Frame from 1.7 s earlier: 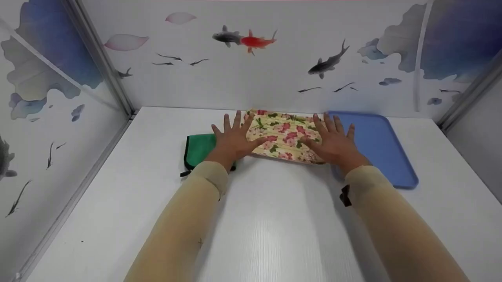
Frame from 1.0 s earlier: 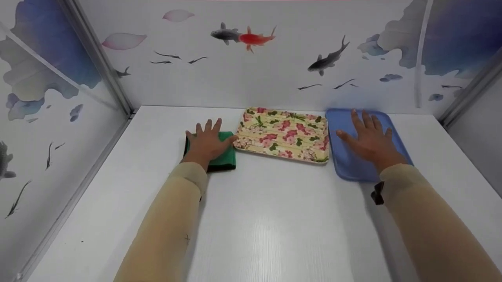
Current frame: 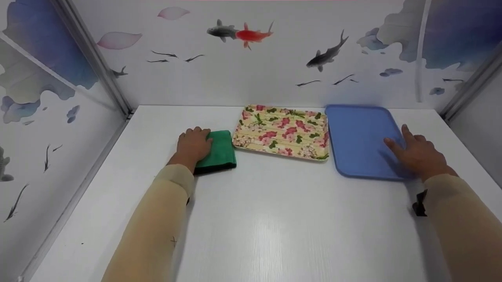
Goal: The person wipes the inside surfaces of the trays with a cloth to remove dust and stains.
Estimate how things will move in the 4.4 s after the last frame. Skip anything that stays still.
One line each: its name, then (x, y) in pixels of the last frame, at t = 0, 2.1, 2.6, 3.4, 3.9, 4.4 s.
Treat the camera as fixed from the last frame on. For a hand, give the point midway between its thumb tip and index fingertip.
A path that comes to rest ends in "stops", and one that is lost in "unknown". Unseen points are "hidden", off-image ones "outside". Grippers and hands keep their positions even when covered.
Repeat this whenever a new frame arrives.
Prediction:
green cloth with black trim: (211, 151) (210, 156) (212, 150) (224, 125) (231, 117) (249, 119)
blue plastic tray: (369, 141) hidden hidden (342, 132) (314, 130) (304, 132)
left hand: (215, 135) (208, 141) (208, 134) (217, 116) (226, 108) (243, 111)

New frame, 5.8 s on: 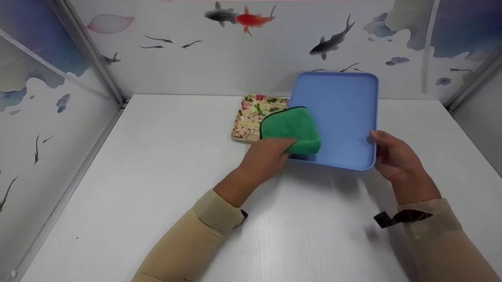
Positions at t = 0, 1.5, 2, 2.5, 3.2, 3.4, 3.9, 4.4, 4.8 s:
green cloth with black trim: (291, 131) (335, 143) (311, 134) (292, 118) (301, 114) (307, 114) (324, 117) (342, 118) (344, 117)
blue plastic tray: (330, 119) (332, 114) (330, 116) (327, 119) (320, 122) (319, 123) (318, 124) (318, 122) (320, 119)
left hand: (296, 147) (340, 161) (316, 149) (297, 133) (307, 129) (314, 130) (330, 132) (346, 133) (347, 134)
right hand: (369, 131) (365, 136) (363, 134) (359, 136) (354, 137) (354, 138) stops

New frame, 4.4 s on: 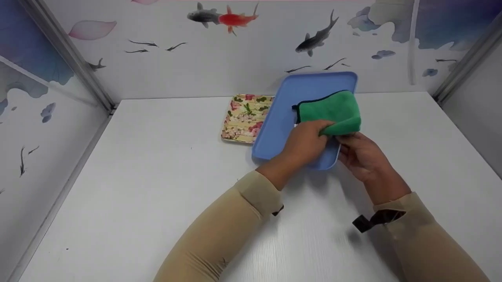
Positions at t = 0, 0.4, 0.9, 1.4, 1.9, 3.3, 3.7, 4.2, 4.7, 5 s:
green cloth with black trim: (329, 114) (331, 113) (323, 109) (300, 105) (279, 101) (315, 101) (325, 102) (314, 98) (292, 86) (287, 90)
left hand: (334, 129) (335, 130) (325, 125) (304, 121) (285, 116) (318, 118) (329, 120) (315, 115) (299, 104) (292, 105)
right hand: (338, 133) (339, 135) (337, 135) (337, 136) (336, 136) (335, 137) (335, 137) (338, 139) (344, 140) (349, 141)

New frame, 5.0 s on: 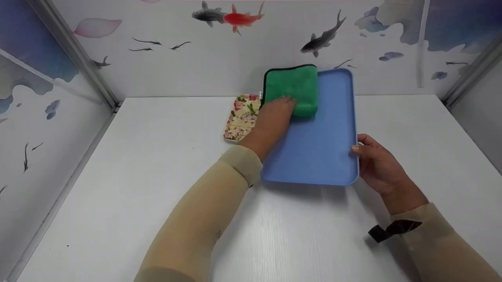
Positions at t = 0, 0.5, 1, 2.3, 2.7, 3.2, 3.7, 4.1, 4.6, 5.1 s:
green cloth with black trim: (291, 91) (287, 90) (292, 87) (331, 99) (322, 99) (302, 98) (304, 103) (307, 114) (305, 127) (305, 136)
blue plastic tray: (309, 128) (309, 129) (307, 132) (307, 133) (308, 131) (311, 127) (313, 125) (321, 121) (328, 118) (333, 114)
left hand: (296, 107) (290, 105) (298, 102) (328, 114) (318, 114) (300, 111) (302, 115) (303, 126) (299, 141) (297, 150)
right hand: (354, 145) (353, 147) (350, 150) (350, 148) (351, 147) (353, 144) (356, 143) (360, 140) (362, 138) (366, 138)

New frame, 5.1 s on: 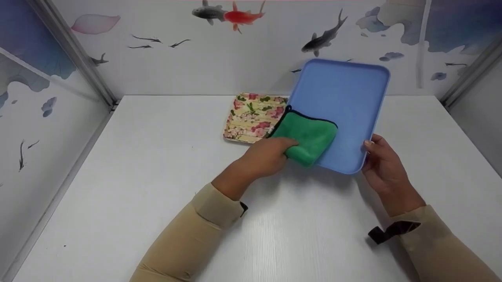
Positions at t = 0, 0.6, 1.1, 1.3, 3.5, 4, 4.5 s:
green cloth with black trim: (306, 136) (313, 145) (324, 151) (322, 151) (304, 143) stops
blue plastic tray: (334, 114) (330, 117) (329, 116) (331, 116) hidden hidden (377, 128)
left hand: (297, 150) (307, 158) (315, 164) (312, 163) (291, 144) stops

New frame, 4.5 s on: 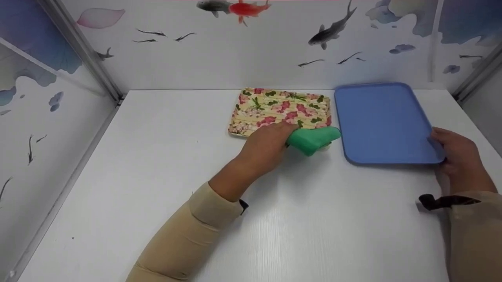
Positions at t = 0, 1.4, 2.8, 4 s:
green cloth with black trim: (313, 139) (305, 132) stops
left hand: (298, 139) (290, 130) stops
right hand: (429, 128) (376, 120) (329, 132) (326, 125)

